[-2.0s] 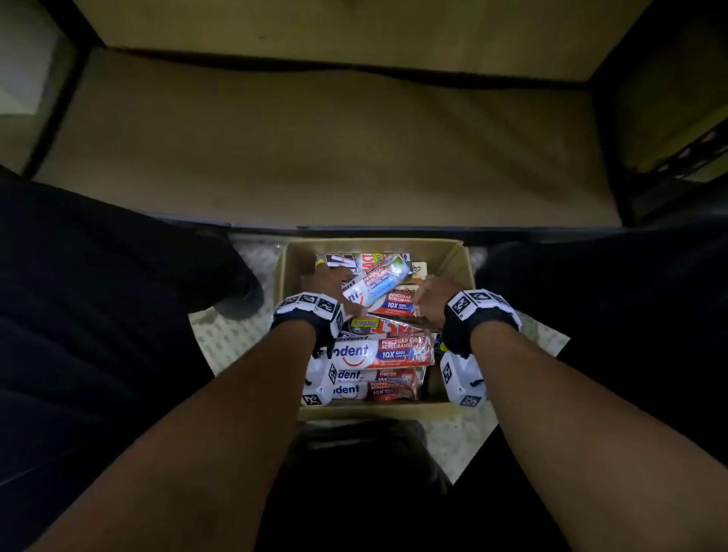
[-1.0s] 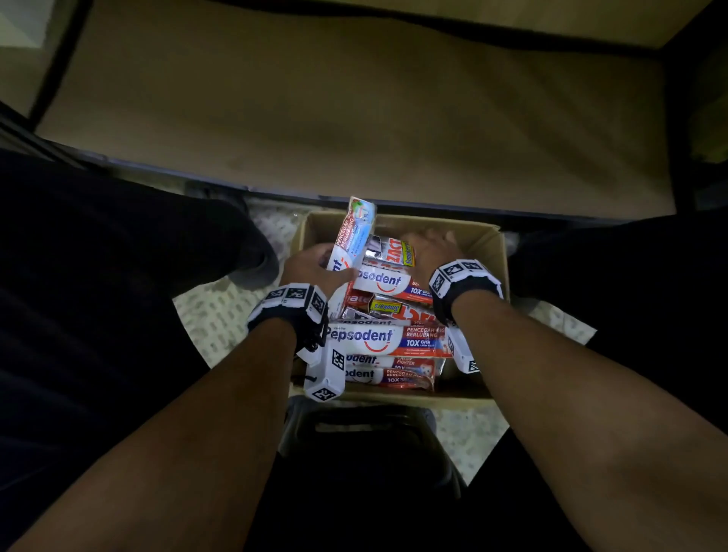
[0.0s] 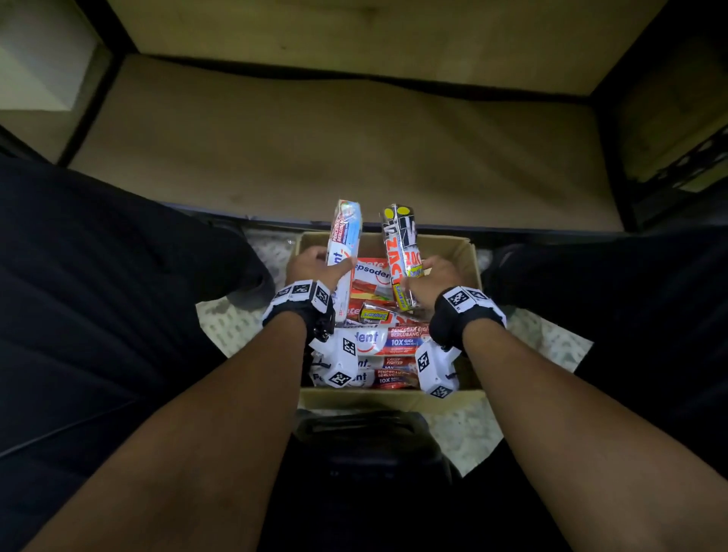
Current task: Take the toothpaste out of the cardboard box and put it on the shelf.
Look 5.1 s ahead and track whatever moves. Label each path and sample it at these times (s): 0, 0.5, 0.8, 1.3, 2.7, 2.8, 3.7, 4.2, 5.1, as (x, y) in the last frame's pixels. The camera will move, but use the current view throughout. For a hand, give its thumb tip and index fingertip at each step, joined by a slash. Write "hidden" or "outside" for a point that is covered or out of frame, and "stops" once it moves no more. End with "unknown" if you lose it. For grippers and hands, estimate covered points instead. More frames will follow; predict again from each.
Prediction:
white and blue Pepsodent box: (341, 257) (344, 268) (345, 267) (355, 245) outside outside outside outside outside
silver Zact Smokers box: (402, 256) (390, 252) (391, 255) (398, 236) outside outside outside outside outside
left hand: (354, 258)/(335, 255) (348, 260)/(335, 261) (353, 258)/(337, 260) (365, 235)/(340, 232) outside outside outside (388, 0)/(381, 25) (366, 331)/(359, 324)
right hand: (403, 283)/(415, 279) (373, 274)/(397, 257) (378, 274)/(395, 259) (381, 259)/(399, 238) outside outside outside (514, 76)/(499, 89) (416, 289)/(410, 278)

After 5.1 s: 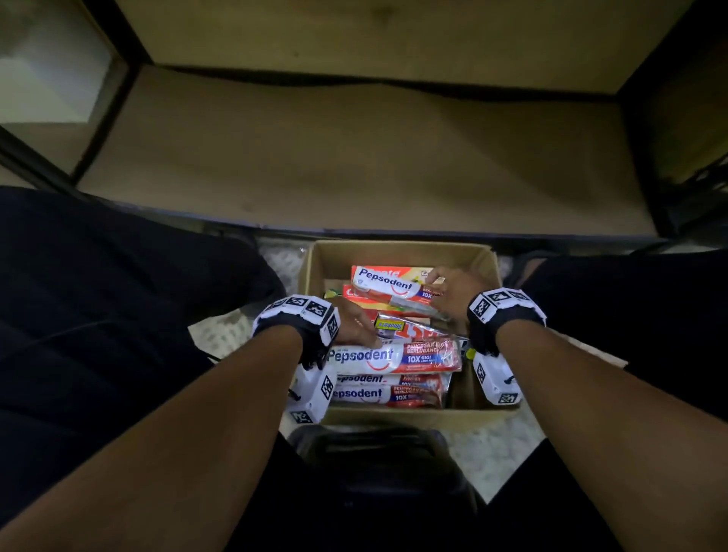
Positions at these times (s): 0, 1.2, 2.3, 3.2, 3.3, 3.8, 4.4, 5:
red and white Pepsodent box: (392, 357) (355, 305) (355, 303) (347, 250) (353, 201) outside outside outside
red and white Pepsodent box: (396, 286) (421, 298) (401, 302) (448, 261) (472, 223) outside outside outside
left hand: (382, 345)/(374, 336) (366, 309)/(337, 311) (361, 300)/(356, 297) (364, 246)/(347, 250) (372, 196)/(343, 183) outside outside outside
right hand: (434, 300)/(428, 288) (430, 316)/(440, 307) (390, 301)/(399, 302) (436, 269)/(448, 246) (458, 231)/(471, 200) outside outside outside

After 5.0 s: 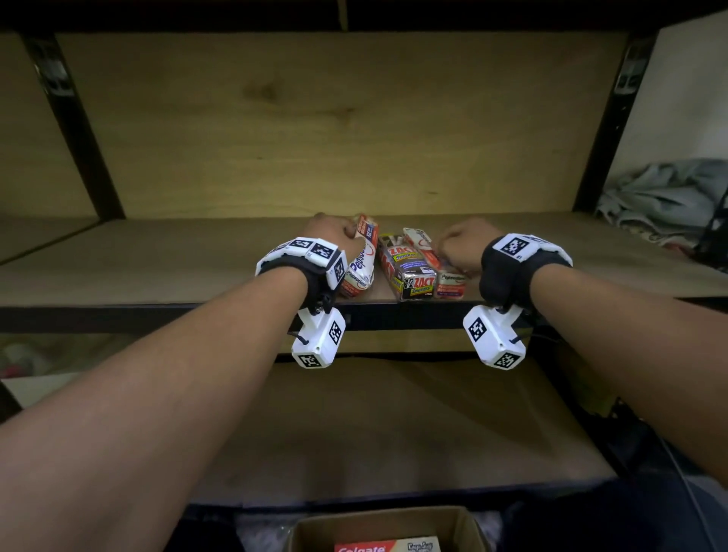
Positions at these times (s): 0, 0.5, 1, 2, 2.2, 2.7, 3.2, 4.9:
red and white Pepsodent box: (436, 263) (442, 269) (443, 281) stops
red and cream Colgate box: (387, 545) (387, 545) (387, 545) (387, 545) (387, 545) outside outside outside
left hand: (360, 237)/(359, 240) (363, 287)/(350, 272) (368, 443)/(367, 449) outside outside outside outside outside
right hand: (441, 246)/(441, 257) (477, 293)/(456, 298) (460, 451)/(440, 464) outside/(416, 551) outside/(416, 539) outside/(421, 548) outside/(422, 547) outside

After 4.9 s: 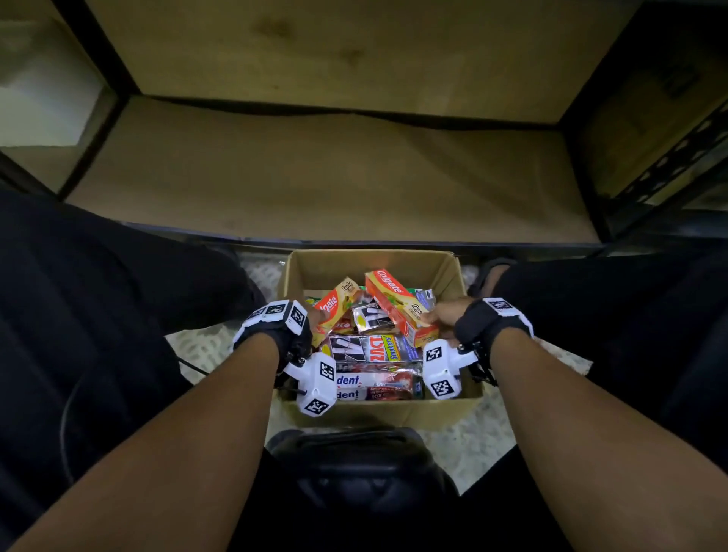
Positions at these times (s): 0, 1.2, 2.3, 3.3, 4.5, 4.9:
red and cream Colgate box: (333, 307) (332, 304) (355, 72) outside outside outside
red and cream Colgate box: (400, 306) (388, 312) (451, 97) outside outside outside
left hand: (320, 316)/(308, 313) (342, 311)/(319, 299) (377, 81)/(329, 44) outside outside (368, 225)/(364, 232)
right hand: (427, 319)/(431, 322) (371, 307)/(391, 316) (435, 93)/(474, 76) outside outside (416, 213)/(411, 223)

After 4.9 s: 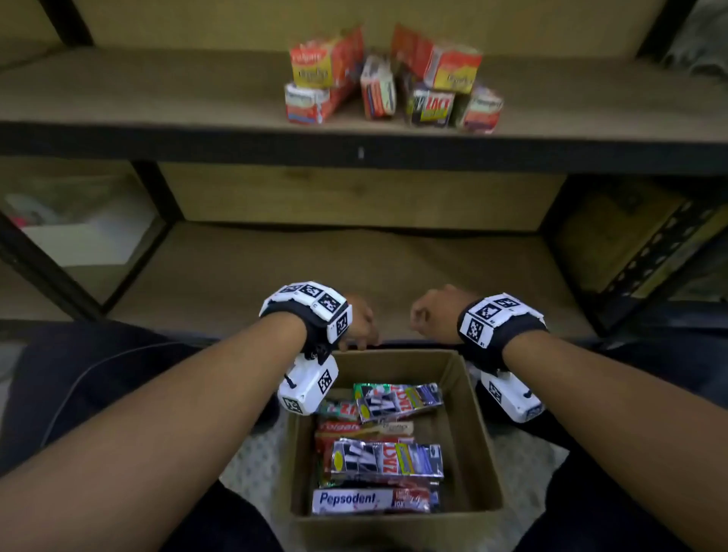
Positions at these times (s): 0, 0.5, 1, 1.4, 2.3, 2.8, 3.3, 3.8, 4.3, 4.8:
green Zact box: (338, 410) (338, 410) (338, 410) (367, 409) (367, 386) (359, 401) (363, 403) (364, 397) (370, 373) (370, 293)
silver Zact Smokers box: (399, 401) (399, 401) (384, 401) (395, 387) (413, 398) (413, 405) (413, 407) (413, 399) (406, 373) (427, 298)
left hand: (377, 334)/(373, 339) (358, 426)/(349, 431) (340, 423)/(342, 399) (334, 410)/(342, 399) (355, 405)/(343, 392) (352, 386)/(346, 400) (375, 409)/(351, 426) (374, 400)/(357, 405) (382, 380)/(367, 367) (386, 299)/(358, 271)
right hand: (418, 322)/(415, 330) (418, 392)/(411, 384) (401, 414)/(397, 388) (403, 413)/(413, 394) (409, 423)/(424, 412) (409, 416)/(421, 410) (414, 421)/(417, 415) (417, 412)/(420, 395) (396, 386)/(406, 364) (421, 318)/(425, 295)

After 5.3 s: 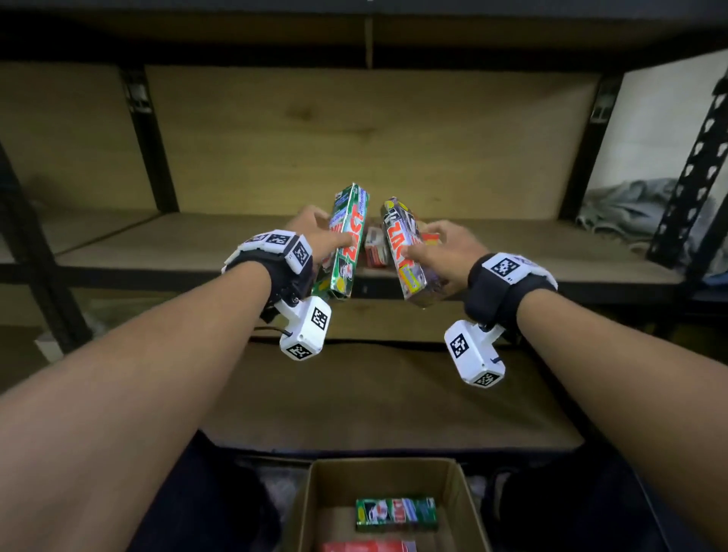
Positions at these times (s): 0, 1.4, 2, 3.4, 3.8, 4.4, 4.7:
green Zact box: (346, 240) (312, 249) hidden hidden hidden hidden hidden
silver Zact Smokers box: (407, 249) (375, 223) (375, 224) hidden hidden hidden hidden
red and cream Colgate box: (369, 546) (369, 546) (369, 546) (369, 546) (380, 539) (383, 550) outside
left hand: (357, 236)/(333, 221) (327, 210)/(315, 219) (356, 236)/(350, 257) unknown
right hand: (397, 250)/(414, 237) (374, 212)/(380, 220) (404, 252)/(403, 247) (418, 510)/(411, 497) (417, 530)/(407, 499) (420, 545)/(410, 510) (417, 547)/(411, 516)

